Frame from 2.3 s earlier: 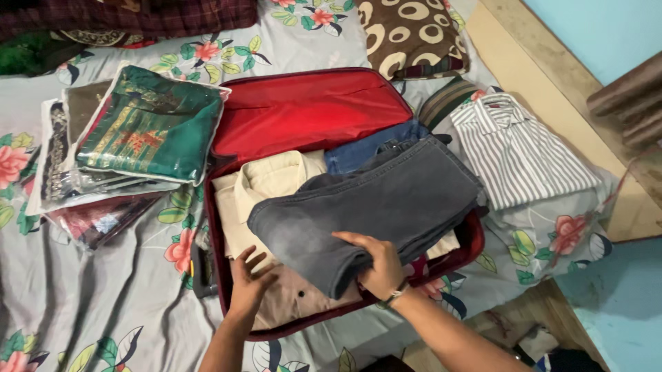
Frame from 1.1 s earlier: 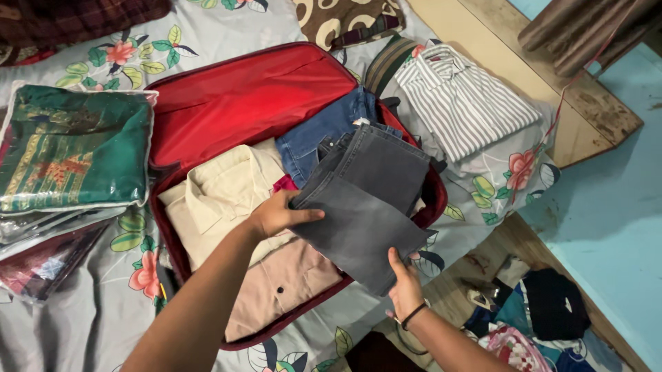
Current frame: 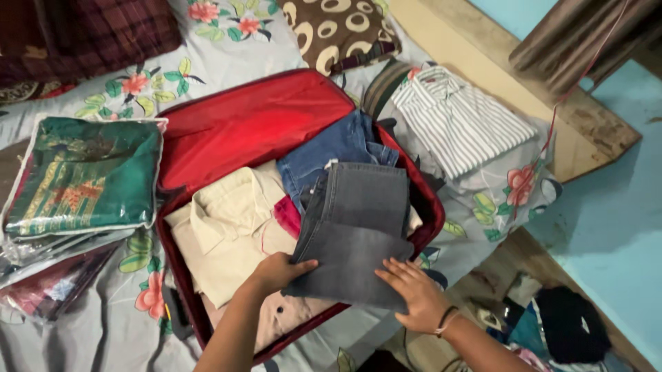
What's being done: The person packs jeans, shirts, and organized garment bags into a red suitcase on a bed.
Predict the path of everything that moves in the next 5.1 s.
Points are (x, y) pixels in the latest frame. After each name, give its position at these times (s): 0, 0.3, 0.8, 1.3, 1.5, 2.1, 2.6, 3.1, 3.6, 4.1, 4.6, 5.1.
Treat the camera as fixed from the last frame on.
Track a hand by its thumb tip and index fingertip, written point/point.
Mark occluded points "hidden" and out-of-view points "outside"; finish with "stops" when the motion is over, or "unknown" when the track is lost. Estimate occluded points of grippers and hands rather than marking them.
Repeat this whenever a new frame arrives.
dark gray jeans: (355, 236) (363, 238) (367, 207) (362, 216) (362, 216) (359, 219) (371, 221) (373, 231) (373, 232) (366, 239) stops
blue jeans: (329, 150) (329, 150) (329, 150) (329, 150) (329, 150) (329, 150) (329, 150) (329, 150) (329, 150) (330, 168) (330, 173) (331, 157)
left hand: (316, 265)/(295, 278) (310, 247)/(293, 214) (330, 197)/(313, 192) (327, 202)/(300, 208) (330, 207)/(301, 208) (327, 205)/(305, 211) (338, 227)/(311, 239) (363, 254)/(320, 207) (378, 280)/(364, 217) (305, 200)/(283, 202) (295, 164)/(272, 169) (310, 164)/(295, 158)
right hand: (396, 311)/(374, 268) (429, 275)/(408, 253) (415, 180)/(417, 182) (401, 188)/(418, 187) (402, 189)/(419, 177) (401, 193)/(411, 183) (408, 202)/(418, 178) (395, 203)/(401, 170) (374, 225)/(384, 190) stops

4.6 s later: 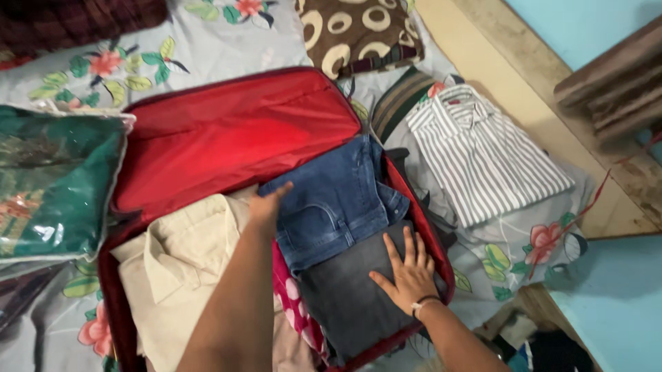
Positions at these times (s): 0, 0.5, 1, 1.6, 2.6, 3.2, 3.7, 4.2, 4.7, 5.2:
dark gray jeans: (362, 292) (363, 290) (367, 305) (384, 321) (417, 314) stops
blue jeans: (329, 204) (332, 200) (349, 207) (276, 242) (277, 303) (307, 296) (302, 314) (328, 322) (314, 331) (332, 312)
left hand: (289, 184)/(261, 183) (306, 197)/(289, 184) (324, 195)/(291, 182) (187, 265)/(214, 241) (275, 333)/(257, 296) (203, 334)/(189, 328) (285, 332)/(257, 299) (430, 298)/(434, 288) (274, 265)/(283, 260) (303, 294)/(312, 281)
right hand: (372, 275)/(388, 235) (373, 270)/(389, 231) (371, 265)/(388, 229) (366, 260)/(378, 235) (335, 309)/(342, 282) (439, 265)/(446, 243) (399, 277)/(403, 257) (516, 241)/(550, 208) (329, 350)/(375, 276) (487, 278)/(482, 245)

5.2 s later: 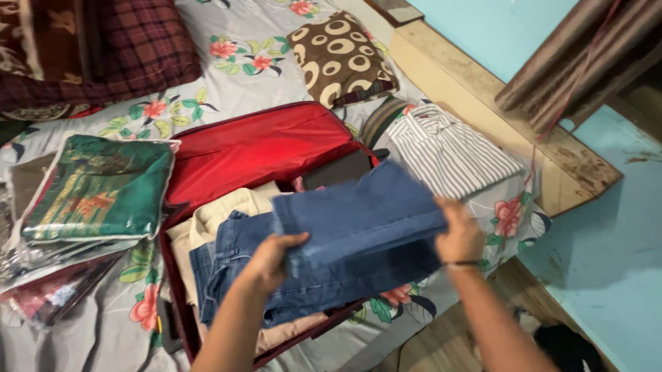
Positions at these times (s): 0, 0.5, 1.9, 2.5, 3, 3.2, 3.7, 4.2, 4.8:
blue jeans: (326, 243) (328, 262) (309, 261) (284, 261) (276, 269) (273, 268) (296, 247) (311, 256) (304, 276)
left hand: (305, 235)/(312, 232) (352, 267)/(344, 258) (337, 256)/(319, 233) (320, 224)/(326, 227) (313, 252)/(289, 230) (318, 255)/(307, 226) (334, 225)/(304, 213) (301, 225)/(323, 231) (265, 278)/(263, 282)
right hand: (448, 227)/(438, 197) (475, 270)/(475, 242) (405, 262)/(411, 248) (313, 298)/(327, 244) (316, 282)/(326, 243) (327, 275)/(341, 239) (338, 253)/(343, 216) (314, 305)/(323, 243) (297, 302)/(290, 286)

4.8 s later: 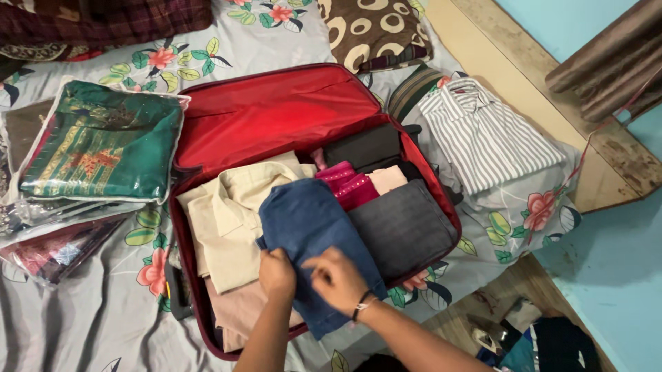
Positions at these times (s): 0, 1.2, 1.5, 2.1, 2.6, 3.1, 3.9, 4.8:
blue jeans: (319, 251) (372, 174) (358, 119) (353, 162) (349, 171) (351, 164) stops
left hand: (276, 249)/(273, 252) (313, 195)/(313, 159) (314, 159)/(311, 133) (328, 181)/(323, 167) (360, 201)/(343, 161) (364, 192)/(340, 153) (296, 248)/(265, 213) (233, 218)/(225, 213)
right hand: (312, 278)/(305, 261) (401, 175)/(371, 144) (388, 141)/(373, 115) (374, 174)/(368, 151) (360, 176)/(362, 149) (364, 172)/(365, 144) (366, 216)/(382, 184) (345, 221)/(370, 197)

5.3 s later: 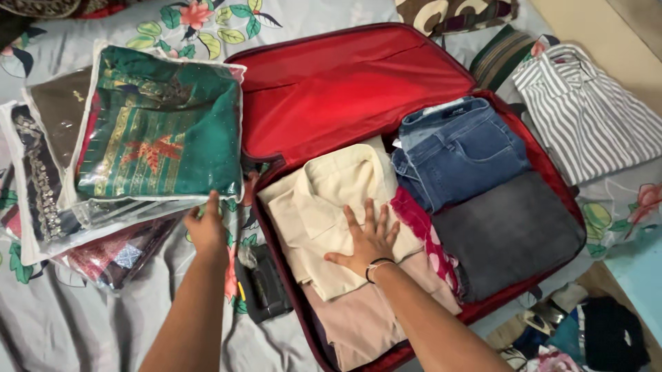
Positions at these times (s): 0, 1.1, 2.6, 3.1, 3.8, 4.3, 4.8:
green sari in clear bag: (160, 126) (242, 175) (366, 271) (367, 268) (360, 266) (360, 259) (368, 267)
left hand: (215, 198)/(197, 209) (248, 196)/(258, 193) (321, 303)/(285, 308) (356, 299)/(326, 258) (354, 371)/(332, 273) (347, 358)/(337, 275) (368, 300)/(313, 249)
right hand: (325, 261)/(347, 206) (340, 208)/(340, 198) (430, 279)/(440, 242) (394, 283)/(421, 244) (429, 320)/(419, 253) (435, 318)/(416, 256) (439, 321)/(417, 257)

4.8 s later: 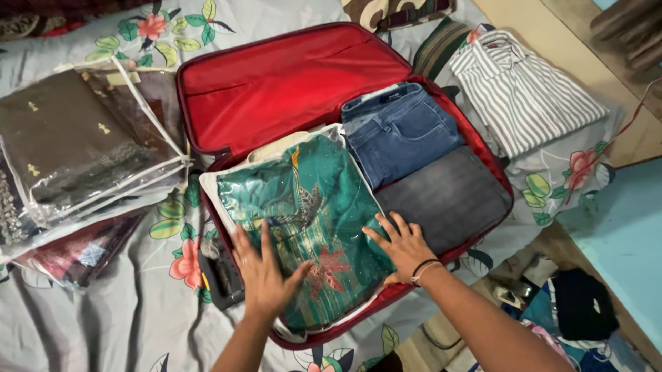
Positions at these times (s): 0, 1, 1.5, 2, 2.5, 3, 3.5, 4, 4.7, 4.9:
green sari in clear bag: (305, 232) (300, 220) (308, 218) (294, 224) (275, 222) (286, 223) (327, 257) stops
brown garment in clear bag: (83, 143) (83, 143) (83, 143) (83, 143) (81, 139) (93, 140) (224, 169) (326, 187) (428, 181) (428, 177)
left hand: (314, 266)/(260, 222) (311, 176)/(309, 148) (341, 189)/(326, 150) (238, 183)/(212, 175) (143, 178)/(151, 185) (141, 165)/(151, 171) (270, 204)/(279, 212) (374, 256)/(374, 265) (395, 254)/(390, 177) (403, 262)/(396, 185)
right hand: (389, 287)/(365, 229) (382, 282)/(360, 227) (381, 282)/(361, 226) (300, 246)/(302, 184) (282, 254)/(294, 183) (290, 257)/(302, 186) (313, 201)/(317, 180) (397, 197)/(393, 177) (460, 236)/(464, 179) (456, 236)/(451, 178)

